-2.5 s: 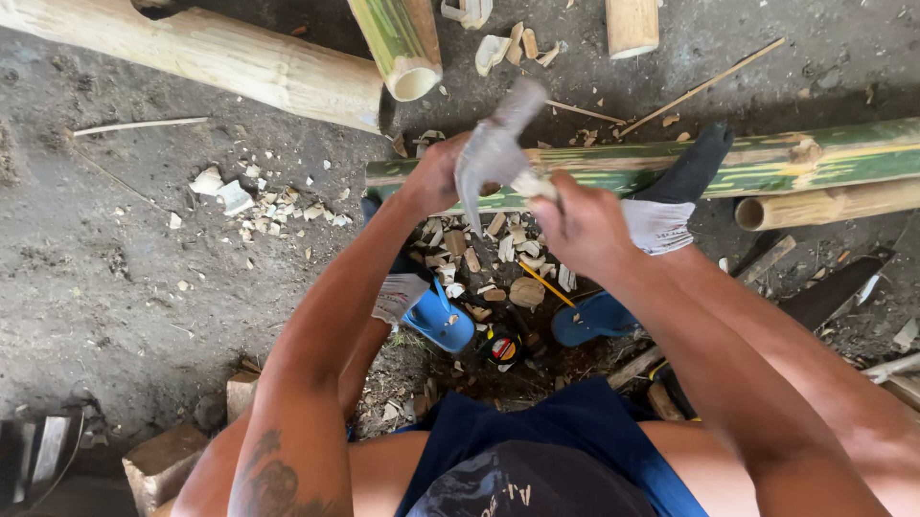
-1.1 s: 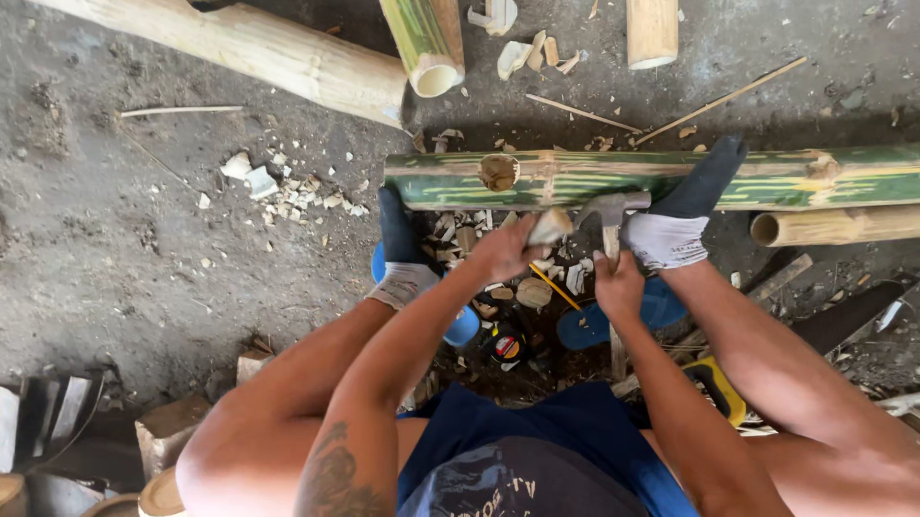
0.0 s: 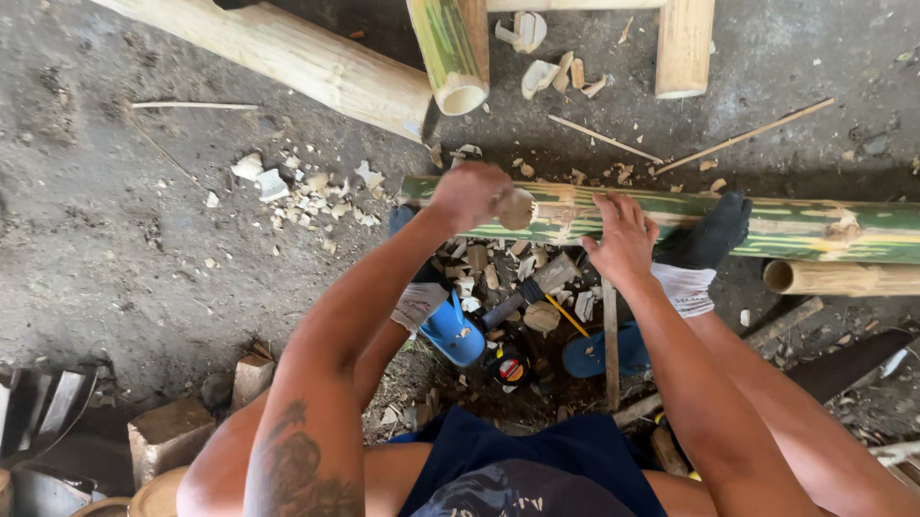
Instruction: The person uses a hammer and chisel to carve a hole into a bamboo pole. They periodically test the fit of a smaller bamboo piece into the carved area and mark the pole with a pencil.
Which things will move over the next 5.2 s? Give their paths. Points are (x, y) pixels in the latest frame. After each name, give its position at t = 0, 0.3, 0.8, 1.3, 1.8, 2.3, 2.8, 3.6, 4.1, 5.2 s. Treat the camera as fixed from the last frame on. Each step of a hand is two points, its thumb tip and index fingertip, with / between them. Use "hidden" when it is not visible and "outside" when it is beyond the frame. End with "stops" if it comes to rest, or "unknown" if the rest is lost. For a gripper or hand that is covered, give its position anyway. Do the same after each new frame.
claw hammer with wooden handle: (611, 327) (611, 327) (611, 327) (611, 327) (635, 346) (626, 330) outside outside outside hidden
long green bamboo pole: (690, 224) (692, 231) (730, 235) stops
short pale-green bamboo tube: (444, 46) (451, 31) (471, 124) (471, 184) (476, 129) (467, 154) (569, 141) (617, 200) (622, 208) (595, 242)
left hand: (510, 191)/(505, 198) (460, 87)/(452, 102) (499, 206)/(493, 204) (482, 248)/(524, 211) (538, 236)/(501, 162) (541, 229)/(528, 194) (572, 235)/(530, 160) (658, 194)/(584, 65) (649, 199)/(579, 73) (600, 231)/(550, 140)
right hand: (582, 243)/(597, 196) (537, 207)/(550, 188) (547, 185)/(522, 189) (623, 306)/(558, 297) (613, 285)/(630, 274) (610, 306)/(622, 304) (916, 257)/outside (859, 256)/(910, 213) (830, 292)/(875, 241) outside

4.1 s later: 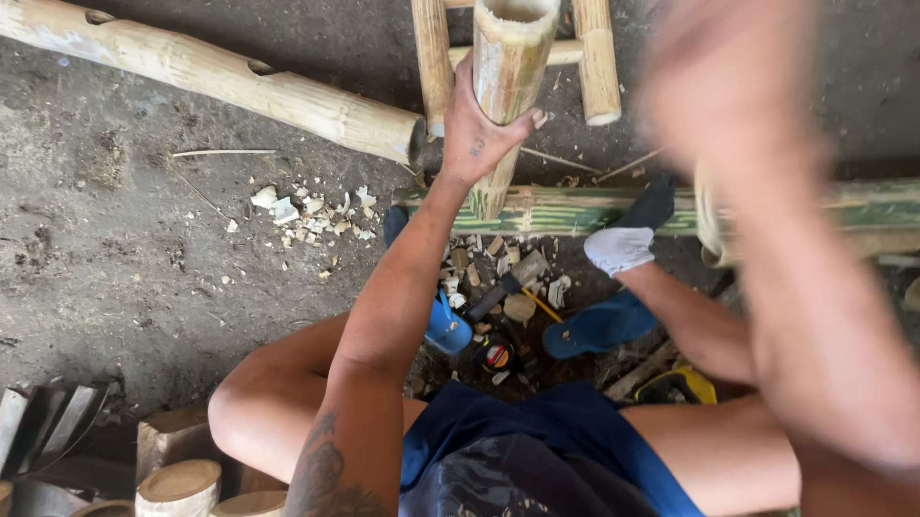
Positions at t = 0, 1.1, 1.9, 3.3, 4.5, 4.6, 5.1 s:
claw hammer with wooden handle: (707, 194) (664, 48) (563, 195) (576, 314) stops
long green bamboo pole: (678, 210) (678, 210) (678, 210) (499, 195) (431, 221) (430, 218) (444, 237)
short pale-green bamboo tube: (506, 98) (496, 124) (502, 125) (281, 111) (159, 199) stops
left hand: (537, 122)/(481, 50) (517, 158)/(477, 104) (518, 165)/(477, 106) (351, 154)/(289, 124) (430, 267)/(433, 205) (428, 267)/(431, 203) (428, 275)/(442, 218)
right hand: (597, 95)/(608, 67) (625, 29)/(626, 12) (551, 179)/(559, 168) (540, 244)/(552, 198) (522, 241)/(510, 192) (524, 237)/(510, 191) (529, 267)/(509, 212)

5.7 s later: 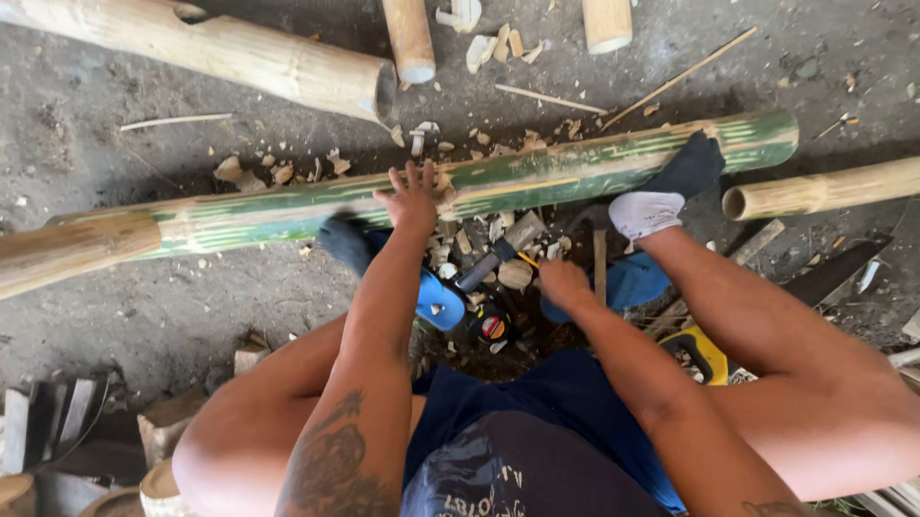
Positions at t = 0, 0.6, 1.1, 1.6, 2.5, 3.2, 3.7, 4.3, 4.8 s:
long green bamboo pole: (446, 191) (437, 185) (434, 191) (458, 188) (467, 178) stops
ladder-like bamboo frame: (607, 22) (607, 22) (607, 22) (607, 22) outside (558, 15) (570, 75) (577, 77) (561, 85)
yellow pencil: (530, 261) (445, 218) (478, 170) (497, 160) (570, 46) (624, 88) (613, 150) (765, 159) (803, 74)
left hand: (432, 199)/(428, 158) (388, 228)/(384, 157) (388, 226)/(390, 159) (452, 166)/(445, 119) (477, 34)/(406, 27) (435, 121)/(317, 56) (433, 124)/(305, 46) (420, 84)/outside (420, 69)/outside
right hand: (537, 282)/(546, 272) (474, 226)/(475, 230) (475, 210)/(467, 151) (485, 192)/(487, 152) (575, 25)/(548, 44) (586, 47)/(593, 48) (580, 108)/(583, 106) (781, 124)/(784, 113) (776, 49)/(832, 25)

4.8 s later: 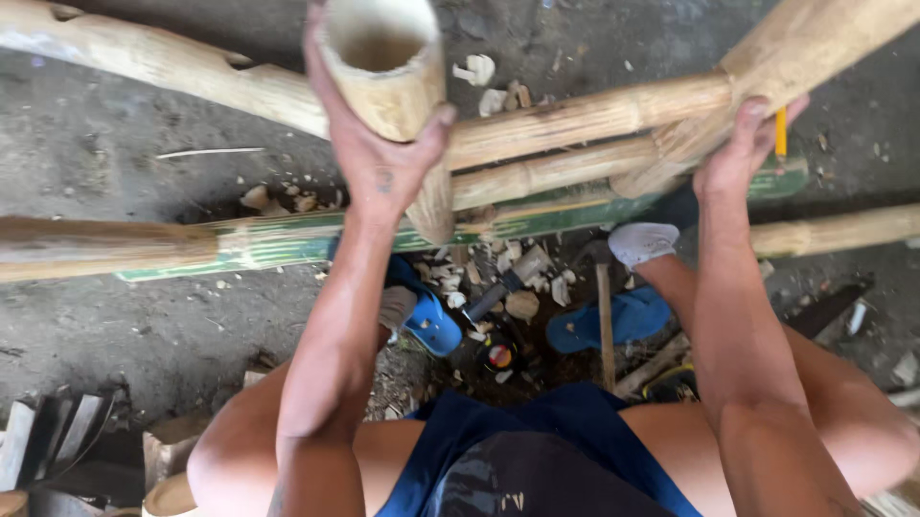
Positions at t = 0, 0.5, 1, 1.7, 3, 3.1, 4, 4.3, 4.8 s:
ladder-like bamboo frame: (568, 138) (554, 147) (525, 151) (560, 155) (561, 153) (559, 156) (569, 158) (598, 153) (618, 151)
yellow pencil: (781, 135) (528, 252) (460, 226) (468, 233) (467, 229) (467, 230) (432, 270) (435, 263) (440, 251)
left hand: (454, 116)/(322, 33) (475, 122)/(348, 25) (461, 148)/(349, 42) (457, 179)/(401, 85) (460, 178)/(403, 84) (459, 178)/(403, 85) (463, 183)/(406, 93) (462, 196)/(409, 104) (465, 204)/(412, 112)
right hand: (756, 114)/(805, 97) (503, 238)/(517, 217) (434, 198)/(440, 179) (441, 203)/(446, 184) (443, 205)/(446, 190) (443, 206)/(446, 191) (422, 267)/(420, 247) (412, 249)/(416, 243) (434, 244)/(437, 241)

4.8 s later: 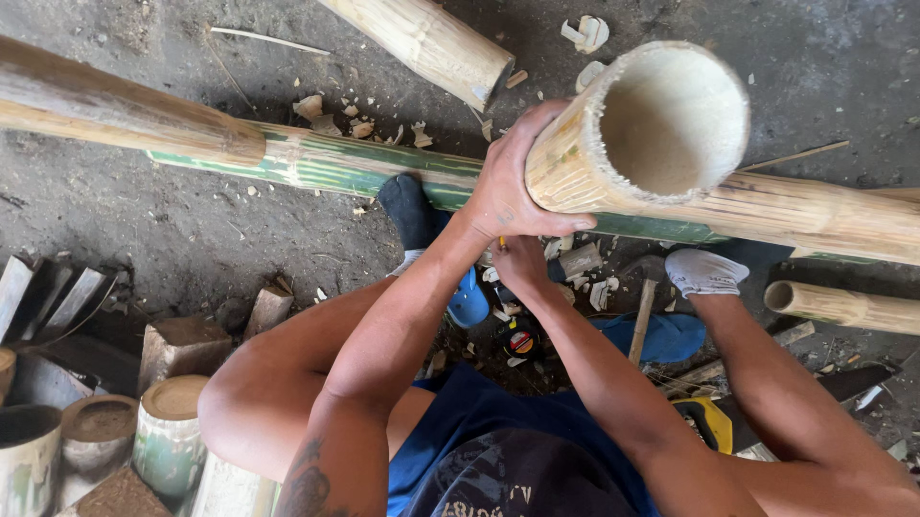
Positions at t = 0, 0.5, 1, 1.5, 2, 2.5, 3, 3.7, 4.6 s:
ladder-like bamboo frame: (791, 213) (788, 196) (754, 180) (684, 134) (689, 92) (743, 116) (718, 166) (665, 169) (620, 173)
yellow pencil: (502, 243) (568, 230) (567, 214) hidden hidden hidden (812, 290) (882, 250) (748, 216)
left hand: (589, 226)/(566, 105) (587, 215)/(558, 94) (581, 192)/(545, 68) (580, 142)/(539, 15) (576, 110)/outside (587, 101)/(548, 8) (550, 167)/(510, 81) (746, 242)/(772, 178) (736, 239)/(732, 183)
right hand: (497, 234)/(500, 231) (545, 224)/(549, 214) (551, 204)/(550, 198) (535, 134)/(535, 131) (528, 106)/(530, 99) (534, 166)/(532, 153) (817, 282)/(796, 276) (843, 241)/(901, 210) (725, 243)/(741, 206)

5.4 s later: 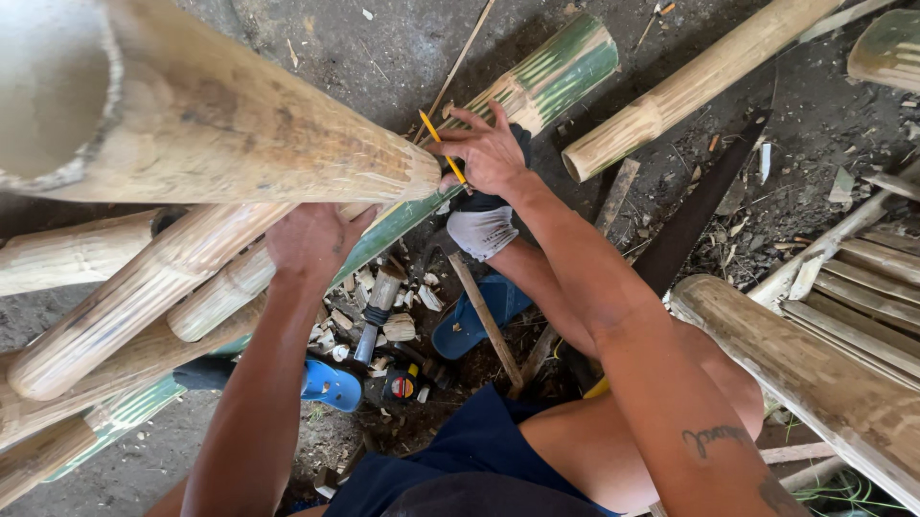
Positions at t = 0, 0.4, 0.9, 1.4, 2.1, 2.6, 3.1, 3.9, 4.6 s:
ladder-like bamboo frame: (172, 280) (191, 283) (193, 283) (203, 278) (256, 253) (233, 257) (199, 286) (247, 265) (246, 250)
yellow pencil: (443, 148) (444, 149) (445, 148) (447, 163) (468, 174) (462, 176) (498, 165) (453, 203) (476, 145)
left hand: (378, 214)/(325, 195) (383, 213)/(339, 170) (388, 217)/(351, 175) (383, 214)/(350, 189) (401, 208)/(374, 171) (397, 213)/(356, 166) (392, 210)/(357, 171) (386, 187)/(382, 159) (386, 206)/(369, 177)
right hand: (444, 190)/(428, 150) (447, 189)/(430, 149) (450, 188)/(436, 149) (447, 190)/(436, 150) (474, 169)/(460, 145) (450, 186)/(441, 156) (480, 170)/(476, 162) (441, 198)/(435, 188) (459, 152)/(455, 149)

